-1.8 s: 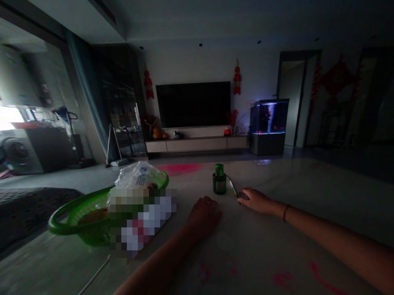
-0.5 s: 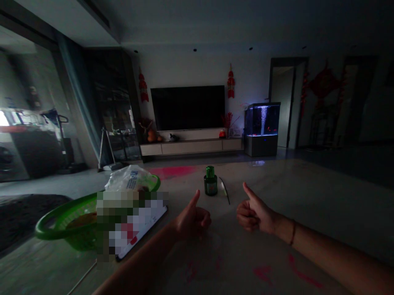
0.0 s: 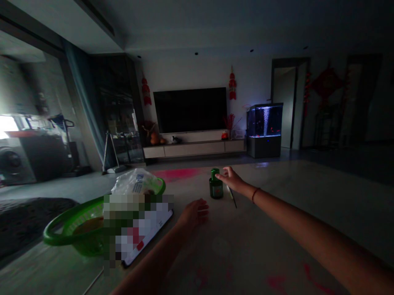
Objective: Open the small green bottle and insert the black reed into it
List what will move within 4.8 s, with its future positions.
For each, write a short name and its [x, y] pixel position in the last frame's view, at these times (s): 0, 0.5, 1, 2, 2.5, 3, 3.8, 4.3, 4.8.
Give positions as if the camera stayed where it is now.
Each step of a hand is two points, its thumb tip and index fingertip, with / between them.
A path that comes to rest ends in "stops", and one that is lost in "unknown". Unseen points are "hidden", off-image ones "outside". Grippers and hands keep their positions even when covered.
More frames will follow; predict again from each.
small green bottle: [216, 188] [214, 190] [216, 185] [214, 204] [210, 199] [218, 205] [219, 208] [217, 207] [216, 206]
green bottle cap: [215, 173] [214, 175] [217, 169] [216, 186] [212, 178] [224, 187] stops
left hand: [202, 200]/[206, 203] [207, 206]/[211, 209] [208, 200]/[211, 208] [223, 218]/[215, 205] [222, 208]/[213, 198] [228, 218]/[218, 204] [228, 221]/[219, 209] [226, 220]/[218, 209] [225, 218]/[216, 208]
right hand: [216, 176]/[222, 170] [208, 186]/[215, 179] [210, 180]/[217, 175] [205, 203]/[211, 195] [208, 187]/[210, 180] [218, 186]/[224, 188] [222, 183]/[224, 184] [220, 187]/[221, 181] [223, 185]/[219, 179]

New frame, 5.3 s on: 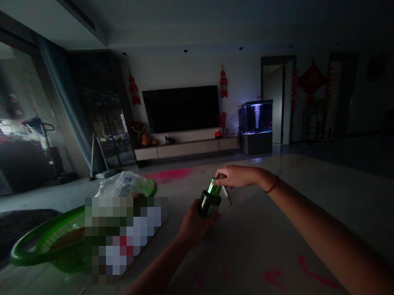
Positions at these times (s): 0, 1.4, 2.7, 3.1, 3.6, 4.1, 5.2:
right hand: [212, 184]/[216, 182] [212, 182]/[213, 181] [220, 186]/[212, 175] [215, 180]/[215, 174] [215, 180]/[217, 182] [220, 184]/[214, 176] [222, 190]/[213, 182]

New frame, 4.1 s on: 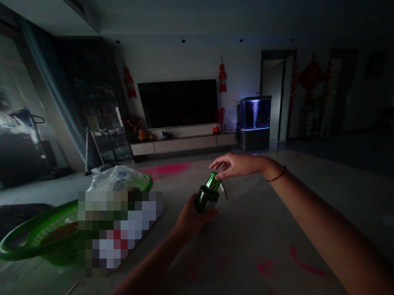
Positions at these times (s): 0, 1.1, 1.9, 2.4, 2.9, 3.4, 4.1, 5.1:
green bottle cap: [214, 181] [214, 180] [217, 181] [222, 180] [244, 179] [245, 185] stops
right hand: [217, 179]/[210, 171] [218, 185]/[209, 177] [224, 193]/[216, 185] [225, 190]/[222, 179] [244, 184]/[244, 173] [248, 189]/[244, 178] [244, 180]/[244, 171] [227, 190]/[228, 192]

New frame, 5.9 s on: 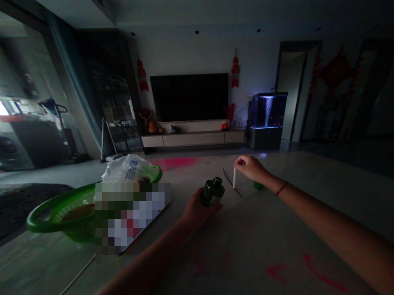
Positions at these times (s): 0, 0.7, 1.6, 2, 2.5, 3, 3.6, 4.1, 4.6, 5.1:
short white stick: [235, 178] [221, 171] hidden hidden hidden hidden hidden hidden hidden hidden
thin black reed: [231, 183] [231, 183] [231, 183] [231, 183] [231, 183] [231, 183] [231, 183] [230, 180] [221, 171] [230, 146]
left hand: [221, 207]/[212, 193] [222, 207]/[213, 192] [221, 204]/[212, 193] [220, 203]/[211, 192] [219, 203]/[210, 192] [218, 207]/[206, 188] [216, 206]/[213, 195] [213, 202]/[213, 195] [212, 202]/[212, 195] [211, 195]/[211, 191]
right hand: [235, 165]/[236, 166] [221, 163]/[222, 164] [215, 175]/[215, 175] [216, 176]/[214, 173] [207, 194]/[210, 180] [221, 196]/[214, 177] [230, 193]/[218, 177] [237, 190]/[236, 193] [233, 182]/[236, 186] [224, 168]/[223, 170]

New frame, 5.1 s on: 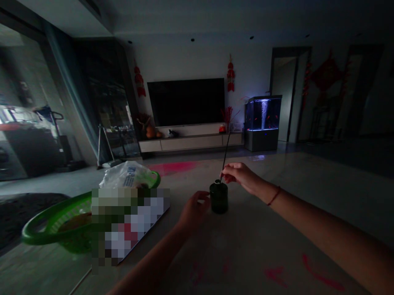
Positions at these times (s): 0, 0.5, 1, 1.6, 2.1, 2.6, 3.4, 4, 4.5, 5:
small green bottle: [219, 198] [219, 198] [219, 198] [219, 198] [219, 198] [219, 198] [217, 196] [220, 194] [222, 187] [224, 187]
thin black reed: [226, 152] [221, 151] [231, 155] [236, 152] [239, 150] [236, 151] [235, 151] [229, 155] stops
left hand: [210, 199]/[210, 195] [211, 193]/[210, 194] [212, 195]/[210, 196] [215, 209]/[209, 189] [214, 206]/[211, 190] [214, 206]/[211, 190] [223, 210]/[216, 187] [229, 208]/[217, 191] [230, 200]/[219, 189] unknown
right hand: [222, 172]/[221, 174] [214, 180]/[214, 180] [228, 158]/[225, 159] [239, 146]/[238, 149] [241, 141]/[239, 145] [234, 149]/[232, 153] [229, 156]/[228, 160] [221, 171]/[220, 174] [233, 177]/[229, 178] [231, 200]/[228, 188]

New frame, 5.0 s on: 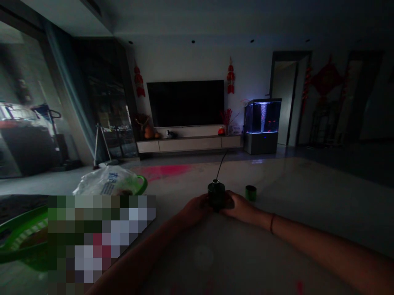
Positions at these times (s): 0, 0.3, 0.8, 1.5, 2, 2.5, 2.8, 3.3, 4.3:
small green bottle: [216, 196] [219, 198] [220, 202] [225, 204] [224, 208] stops
thin black reed: [220, 165] [222, 165] [221, 166] [218, 170] [212, 173] [209, 175] [208, 175] [208, 176] [225, 178]
right hand: [222, 211]/[220, 196] [223, 215]/[221, 198] [224, 221]/[224, 195] [224, 221]/[226, 198] [224, 229]/[224, 202] [223, 232]/[221, 203] [223, 228]/[221, 202] [223, 227]/[224, 204] [224, 229]/[221, 201]

